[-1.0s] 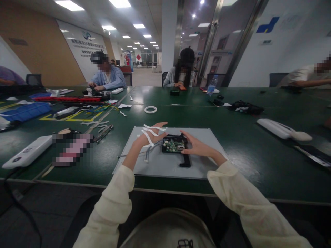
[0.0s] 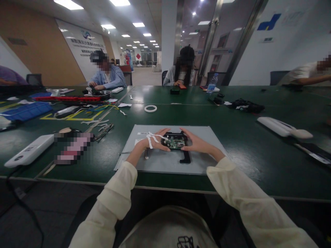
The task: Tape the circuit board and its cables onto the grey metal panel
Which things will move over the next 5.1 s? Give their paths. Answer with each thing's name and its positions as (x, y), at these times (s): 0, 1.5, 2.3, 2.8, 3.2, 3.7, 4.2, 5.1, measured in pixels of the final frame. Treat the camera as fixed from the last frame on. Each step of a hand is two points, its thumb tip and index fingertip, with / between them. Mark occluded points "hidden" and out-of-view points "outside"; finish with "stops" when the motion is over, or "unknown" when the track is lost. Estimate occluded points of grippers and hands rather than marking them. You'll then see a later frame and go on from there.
circuit board in black bracket with cables: (175, 142) (173, 133) (175, 133) (174, 132) (174, 132) (174, 132) (174, 132) (180, 135)
white tape strip: (150, 141) (151, 134) (154, 136) (159, 137) (158, 136) (155, 136) (166, 133) (180, 129)
white tape strip: (154, 134) (154, 127) (160, 127) (163, 128) (160, 125) (157, 124) (159, 124) (172, 127)
white tape strip: (154, 138) (154, 130) (158, 132) (163, 133) (161, 131) (158, 129) (158, 128) (168, 129)
left hand: (169, 152)/(171, 129) (169, 136)/(169, 120) (170, 133)/(170, 122) (168, 127)/(172, 120) (164, 125)/(166, 117) (161, 125)/(162, 118) (164, 124)/(165, 115) (176, 131)/(179, 125)
right hand: (182, 150)/(180, 128) (181, 131)/(180, 121) (183, 126)/(181, 119) (177, 130)/(175, 127) (166, 149)/(159, 144) (173, 138)/(170, 137) (188, 125)/(187, 125) (187, 133)/(185, 133)

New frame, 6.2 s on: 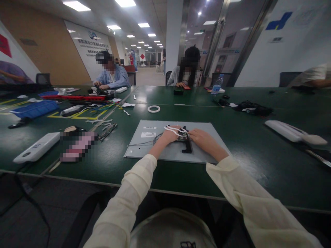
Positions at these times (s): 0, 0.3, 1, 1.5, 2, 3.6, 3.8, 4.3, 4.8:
white tape strip: (174, 128) (174, 128) (174, 128) (174, 128) (174, 128) hidden (175, 128) (177, 128) (190, 128)
white tape strip: (172, 130) (171, 130) (172, 130) (172, 130) (171, 130) hidden (173, 130) (174, 132) (165, 125)
right hand: (192, 138)/(188, 138) (193, 138)/(189, 137) (192, 138)/(187, 138) (192, 137)/(188, 138) (191, 135)/(188, 137) (192, 130)/(189, 130) (189, 129)/(187, 129) (186, 130)/(185, 134) (194, 128)/(193, 132)

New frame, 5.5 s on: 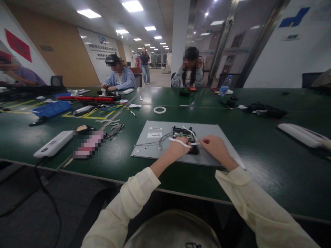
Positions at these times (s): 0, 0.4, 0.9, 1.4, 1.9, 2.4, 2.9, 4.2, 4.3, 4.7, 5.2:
white tape strip: (180, 142) (181, 142) (181, 143) (181, 143) (177, 141) (178, 141) (179, 129) (165, 137) (165, 137) (168, 134) (169, 135)
left hand: (190, 143)/(187, 147) (189, 145)/(186, 147) (190, 146)/(185, 146) (185, 146)/(183, 146) (184, 146)/(183, 146) (185, 145)/(182, 145) (182, 145)/(181, 145) (164, 133)/(164, 134) (164, 132)/(164, 134) (168, 130)/(167, 131) (168, 132)/(168, 131)
right hand: (199, 140)/(204, 146) (198, 143)/(204, 148) (198, 144)/(204, 148) (202, 140)/(204, 143) (188, 156)/(183, 148) (193, 149)/(188, 148) (191, 135)/(187, 133) (168, 144)/(163, 140) (167, 144)/(162, 140) (169, 142)/(167, 142) (169, 143)/(167, 143)

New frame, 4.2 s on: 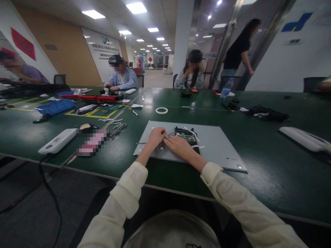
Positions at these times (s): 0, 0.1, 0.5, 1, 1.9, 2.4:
left hand: (166, 133)/(166, 134) (166, 132)/(166, 134) (170, 130)/(169, 132) (170, 132)/(170, 131) (171, 136)/(172, 132) (163, 126)/(164, 121)
right hand: (170, 144)/(165, 140) (169, 144)/(165, 140) (171, 142)/(169, 142) (171, 143)/(169, 143) (170, 152)/(171, 153) (167, 157)/(163, 145)

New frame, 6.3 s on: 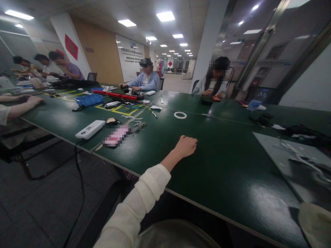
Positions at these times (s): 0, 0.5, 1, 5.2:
circuit board in black bracket with cables: hidden hidden (235, 144) (172, 143)
grey metal panel: (303, 169) (303, 169) (303, 169) (312, 176)
left hand: (197, 145)/(197, 144) (197, 145)/(198, 144) (198, 138)/(200, 136) (211, 151)/(212, 150)

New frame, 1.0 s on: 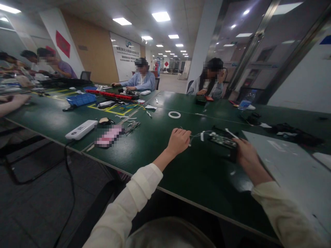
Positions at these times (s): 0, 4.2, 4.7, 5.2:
circuit board in black bracket with cables: (223, 142) (165, 142) stops
grey metal panel: (295, 172) (290, 170) (288, 168) (281, 165)
white tape strip: hidden (209, 141) (158, 123) (152, 124)
left hand: (189, 136)/(191, 134) (201, 149)/(202, 148) (162, 128)/(163, 128) (160, 132)/(156, 132)
right hand: (225, 138)/(228, 136) (260, 155)/(266, 159) (260, 154)/(268, 160) (254, 154)/(260, 160)

